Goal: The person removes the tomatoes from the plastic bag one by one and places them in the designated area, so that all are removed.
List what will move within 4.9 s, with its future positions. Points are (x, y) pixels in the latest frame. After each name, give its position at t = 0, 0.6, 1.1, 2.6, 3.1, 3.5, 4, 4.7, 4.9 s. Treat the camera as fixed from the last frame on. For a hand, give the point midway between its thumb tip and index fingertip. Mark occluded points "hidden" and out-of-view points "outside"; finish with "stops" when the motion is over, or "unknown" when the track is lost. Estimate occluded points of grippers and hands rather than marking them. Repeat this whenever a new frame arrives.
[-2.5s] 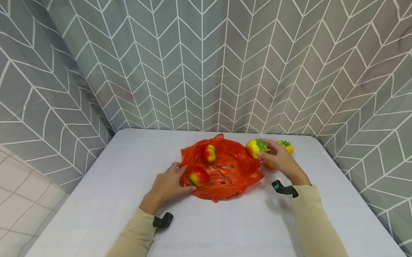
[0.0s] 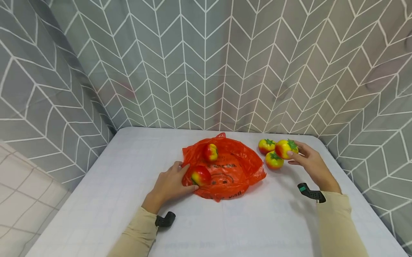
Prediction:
yellow-red tomato: (286, 149) (287, 150) (293, 152) (296, 161) stops
right hand: (291, 146) (291, 148) (297, 149) (299, 158) stops

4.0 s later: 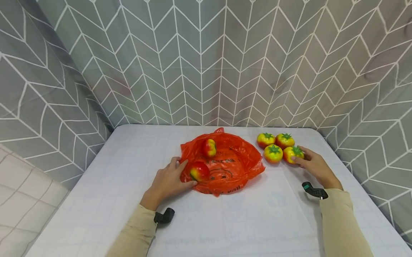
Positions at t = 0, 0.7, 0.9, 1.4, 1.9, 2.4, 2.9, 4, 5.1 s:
right hand: (296, 153) (297, 152) (298, 153) (302, 152) (305, 146) (299, 142) (283, 142) (248, 140) (223, 139)

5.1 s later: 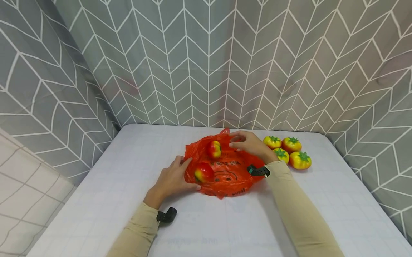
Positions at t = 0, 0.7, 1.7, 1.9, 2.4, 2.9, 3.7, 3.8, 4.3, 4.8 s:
yellow-red tomato: (214, 149) (214, 149) (213, 150) (212, 151) (216, 149) (219, 148) (226, 147) (229, 146) (236, 147) (242, 148)
right hand: (228, 141) (218, 146) (213, 149) (213, 149) (215, 148) (217, 146) (225, 145) (227, 145) (234, 145) (242, 147)

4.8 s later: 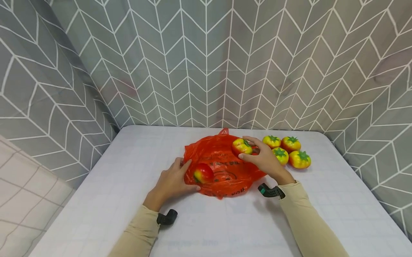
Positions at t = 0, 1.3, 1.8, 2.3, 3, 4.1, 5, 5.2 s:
yellow-red tomato: (241, 148) (255, 149) (264, 150) (270, 152) (281, 158) (284, 168) (285, 172) (285, 173)
right hand: (241, 146) (255, 149) (264, 150) (270, 151) (283, 159) (286, 167) (285, 172) (285, 173)

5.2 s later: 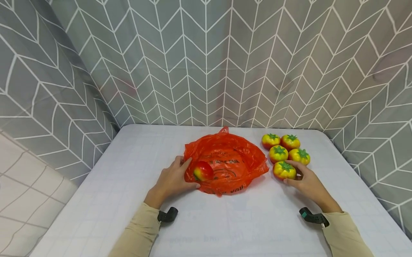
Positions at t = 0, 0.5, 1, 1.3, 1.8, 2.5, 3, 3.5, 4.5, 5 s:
yellow-red tomato: (285, 171) (285, 171) (288, 171) stops
right hand: (285, 171) (285, 171) (288, 172) (288, 172) (290, 172) (298, 166) (294, 159) (285, 150) (250, 151) (237, 157)

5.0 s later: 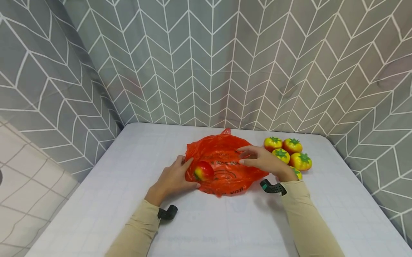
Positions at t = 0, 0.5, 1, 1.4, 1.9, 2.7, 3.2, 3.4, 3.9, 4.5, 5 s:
yellow-red tomato: (203, 171) (203, 171) (203, 171) (203, 171) (203, 171) (203, 171) (203, 171) (203, 170) (206, 162) (208, 157) (217, 154)
right hand: (238, 158) (225, 160) (210, 161) (204, 163) (201, 166) (199, 167) (199, 169) (199, 169) (204, 158) (208, 153) (216, 149)

